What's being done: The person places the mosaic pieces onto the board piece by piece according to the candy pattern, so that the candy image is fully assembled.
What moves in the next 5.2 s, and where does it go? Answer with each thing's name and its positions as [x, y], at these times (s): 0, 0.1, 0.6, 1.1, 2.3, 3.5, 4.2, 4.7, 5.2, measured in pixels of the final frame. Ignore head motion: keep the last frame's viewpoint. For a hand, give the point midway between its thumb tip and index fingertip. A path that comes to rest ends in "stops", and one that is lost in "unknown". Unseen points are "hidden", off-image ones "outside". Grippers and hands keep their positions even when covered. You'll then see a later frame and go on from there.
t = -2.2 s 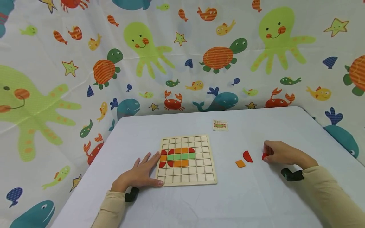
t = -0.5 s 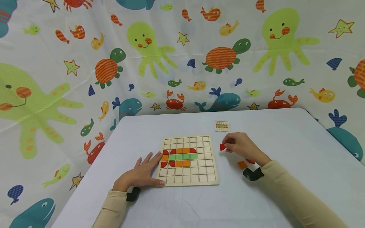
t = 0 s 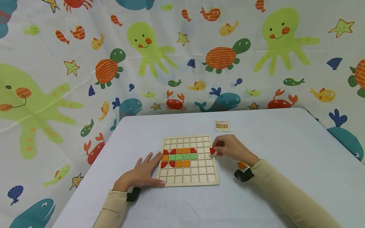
red quarter-circle mosaic piece: [212, 151] [210, 153] [202, 157] [196, 161] [193, 162] stops
right hand: [211, 150] [208, 151] [200, 156] [194, 160] [192, 161] [222, 154] [240, 153] [246, 157] [247, 157]

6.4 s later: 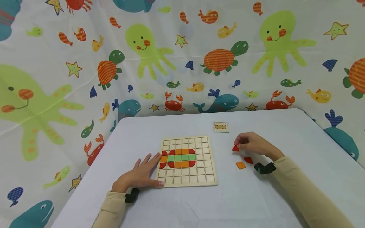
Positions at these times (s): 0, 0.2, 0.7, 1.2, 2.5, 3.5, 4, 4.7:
red quarter-circle mosaic piece: [236, 149] [230, 147] [218, 146] [208, 146] [199, 151] stops
right hand: [233, 147] [228, 146] [215, 144] [205, 144] [196, 150] [200, 150] [205, 150] [220, 153]

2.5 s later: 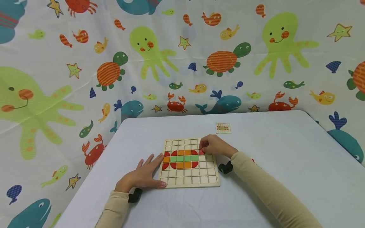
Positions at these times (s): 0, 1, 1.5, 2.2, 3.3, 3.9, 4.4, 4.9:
orange square mosaic piece: [243, 167] [243, 167] [243, 167] [243, 167] [239, 163] [235, 155] [230, 150] [218, 145]
right hand: [199, 151] [202, 151] [207, 151] [222, 154] [234, 164] [230, 159] [226, 150] [215, 146]

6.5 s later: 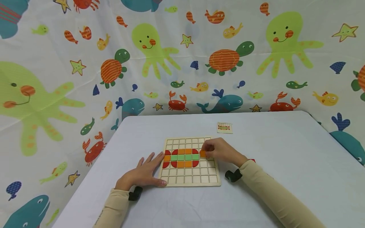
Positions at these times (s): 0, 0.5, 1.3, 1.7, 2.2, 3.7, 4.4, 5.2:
red quarter-circle mosaic piece: [253, 160] [253, 160] [253, 160] [253, 160] [253, 160] [253, 160] [247, 154] [242, 150]
right hand: [200, 154] [200, 156] [200, 156] [200, 157] [203, 156] [244, 162] [243, 159] [237, 150]

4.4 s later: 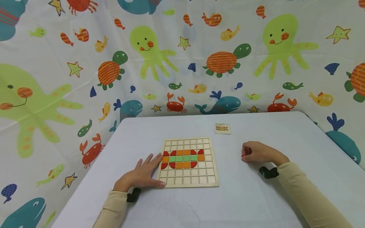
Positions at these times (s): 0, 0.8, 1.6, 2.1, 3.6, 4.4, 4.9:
red quarter-circle mosaic piece: [244, 154] [239, 150] [230, 151] [223, 154] [201, 164] stops
right hand: [240, 159] [235, 151] [226, 152] [219, 154] [200, 163] stops

